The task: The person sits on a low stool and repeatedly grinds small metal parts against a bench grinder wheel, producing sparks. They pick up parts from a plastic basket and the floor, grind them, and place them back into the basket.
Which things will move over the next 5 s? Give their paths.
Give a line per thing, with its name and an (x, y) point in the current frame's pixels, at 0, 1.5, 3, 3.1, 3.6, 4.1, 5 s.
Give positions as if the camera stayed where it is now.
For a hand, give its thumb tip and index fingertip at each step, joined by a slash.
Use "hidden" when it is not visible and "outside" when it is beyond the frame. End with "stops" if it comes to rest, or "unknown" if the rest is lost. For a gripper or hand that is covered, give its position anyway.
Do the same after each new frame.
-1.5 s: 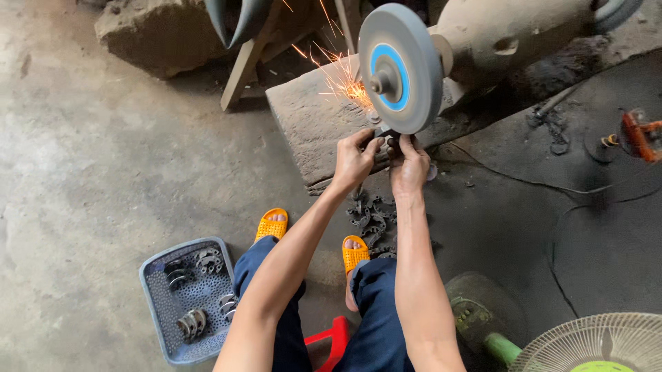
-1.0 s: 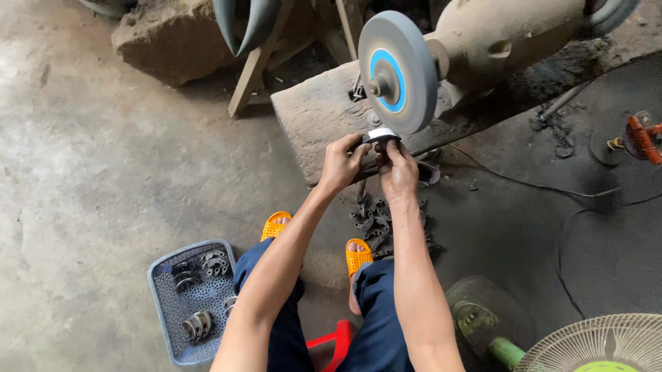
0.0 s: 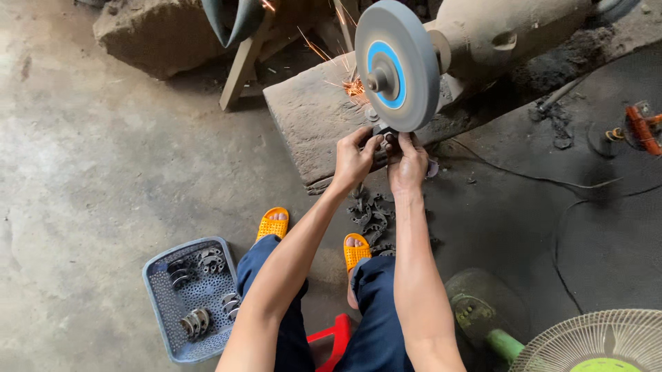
curved metal clutch shoe: (383, 129) (364, 131) (380, 129) (374, 128) (380, 129) (364, 133) (380, 129)
left hand: (380, 136)/(379, 134) (349, 143)/(347, 139) (374, 137)/(372, 136) (364, 140)/(362, 139) (378, 135)/(377, 136) (352, 147)/(350, 139) (374, 139)/(373, 136)
right hand: (401, 128)/(402, 129) (373, 134)/(371, 132) (394, 127)/(395, 129) (385, 128)/(385, 129) (400, 129)/(399, 131) (372, 135)/(372, 132) (395, 128)/(392, 130)

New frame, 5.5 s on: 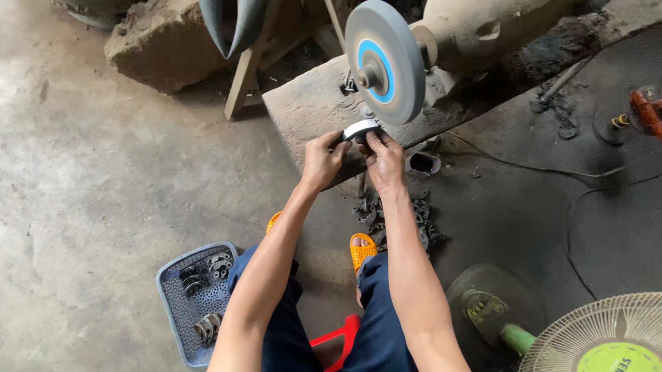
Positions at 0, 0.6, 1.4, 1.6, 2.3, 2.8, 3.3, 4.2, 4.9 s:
curved metal clutch shoe: (361, 128) (364, 122) (353, 123) (363, 125) (362, 123) (350, 129) (392, 134) (372, 134) (387, 131)
left hand: (348, 143)/(347, 131) (357, 141)/(355, 146) (344, 138)/(342, 131) (352, 139)/(351, 132) (351, 137)/(350, 131) (338, 142)/(335, 133) (377, 137)/(377, 138) (367, 149)/(370, 153) (370, 139)/(368, 128)
right hand: (369, 132)/(368, 130) (374, 125)/(373, 127) (361, 126)/(361, 127) (371, 129)/(369, 129) (370, 129)/(369, 127) (357, 134)/(357, 130) (403, 138)/(401, 140) (382, 128)/(381, 130) (396, 135)/(397, 134)

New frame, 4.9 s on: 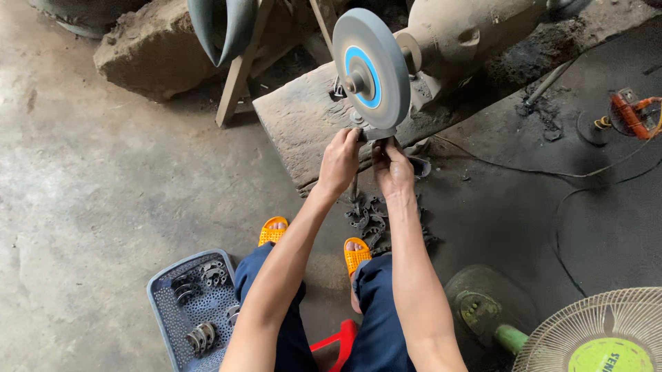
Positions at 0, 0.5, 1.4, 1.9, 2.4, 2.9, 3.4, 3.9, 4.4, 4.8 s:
curved metal clutch shoe: (378, 133) (377, 130) (335, 243) (309, 306) (301, 307) (133, 339) (213, 341) (232, 322) hidden hidden
left hand: (361, 141)/(359, 131) (364, 140)/(363, 130) (334, 277)/(328, 259) (310, 354)/(304, 339) (297, 355)/(291, 335) (147, 358)/(139, 351) (220, 347)/(212, 344) (226, 332)/(230, 330) (213, 305)/(209, 301) (285, 263)/(280, 248)
right hand: (387, 137)/(388, 136) (387, 135)/(388, 134) (343, 228)/(338, 230) (315, 290)/(312, 289) (306, 290)/(303, 288) (359, 232)/(365, 219) (371, 221)/(372, 217) (368, 220)/(368, 218) (357, 226)/(356, 224) (406, 223)/(406, 220)

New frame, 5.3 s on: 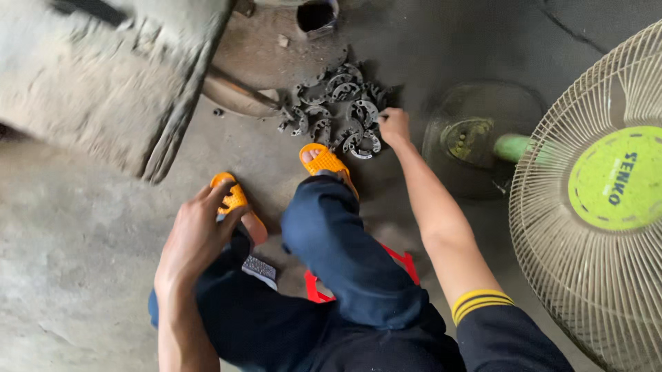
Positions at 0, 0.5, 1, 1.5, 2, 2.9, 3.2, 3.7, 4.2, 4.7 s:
curved metal clutch shoe: hidden (351, 74) (366, 95) (217, 171) (127, 60) (95, 46) (92, 46) (93, 43) (93, 51) (98, 50)
left hand: (246, 209)/(235, 184) (254, 195)/(244, 168) (249, 215)/(238, 189) (210, 202)/(203, 183) (120, 94)/(101, 77) (70, 62)/(77, 69) (69, 59)/(73, 66) (70, 61)/(76, 68) (79, 75)/(78, 79) (77, 71)/(72, 69)
right hand: (380, 119)/(379, 116) (345, 91)/(342, 81) (383, 77)/(371, 88) (221, 172)/(228, 162) (139, 56)/(150, 49) (123, 31)/(130, 24) (118, 23)/(126, 16) (129, 20)/(139, 16) (118, 28)/(127, 17) (129, 22)/(138, 16)

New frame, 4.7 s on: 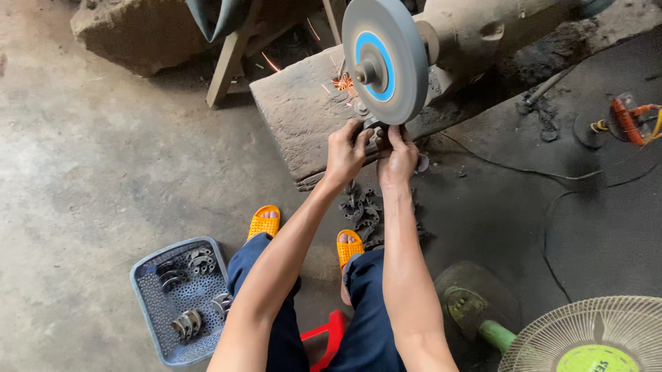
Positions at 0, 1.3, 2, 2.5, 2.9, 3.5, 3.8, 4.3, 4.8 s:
curved metal clutch shoe: (374, 123) (358, 122) (363, 123) (365, 122) (365, 121) (373, 129) (362, 123) stops
left hand: (371, 128)/(368, 125) (347, 134)/(345, 128) (354, 138)/(353, 133) (358, 134)/(356, 133) (358, 134)/(356, 128) (369, 141)/(366, 133) (354, 141)/(353, 135) (358, 134)/(358, 127) (361, 133)/(361, 128)
right hand: (392, 122)/(394, 121) (368, 119)/(367, 116) (375, 117)/(373, 120) (378, 122)/(376, 124) (378, 124)/(378, 122) (388, 121)/(388, 120) (373, 122)/(368, 127) (377, 121)/(374, 125) (379, 120)/(378, 123)

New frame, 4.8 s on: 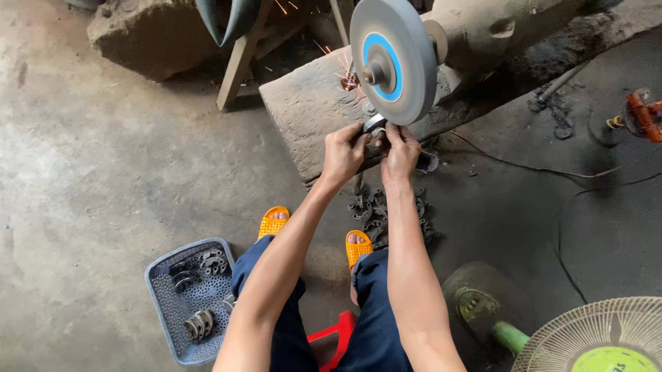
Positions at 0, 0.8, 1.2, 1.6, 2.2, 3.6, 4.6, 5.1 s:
curved metal clutch shoe: (374, 123) (375, 127) (364, 121) (369, 120) (359, 118) (368, 120) stops
left hand: (369, 134)/(369, 128) (365, 141)/(365, 133) (354, 140)/(353, 135) (361, 135)/(362, 135) (346, 136)/(346, 131) (357, 133)/(355, 125) (357, 132)/(357, 127) (360, 134)/(359, 131)
right hand: (387, 120)/(386, 123) (385, 127)/(384, 128) (372, 122)/(372, 125) (381, 119)/(381, 123) (367, 120)/(366, 123) (380, 124)/(380, 125) stops

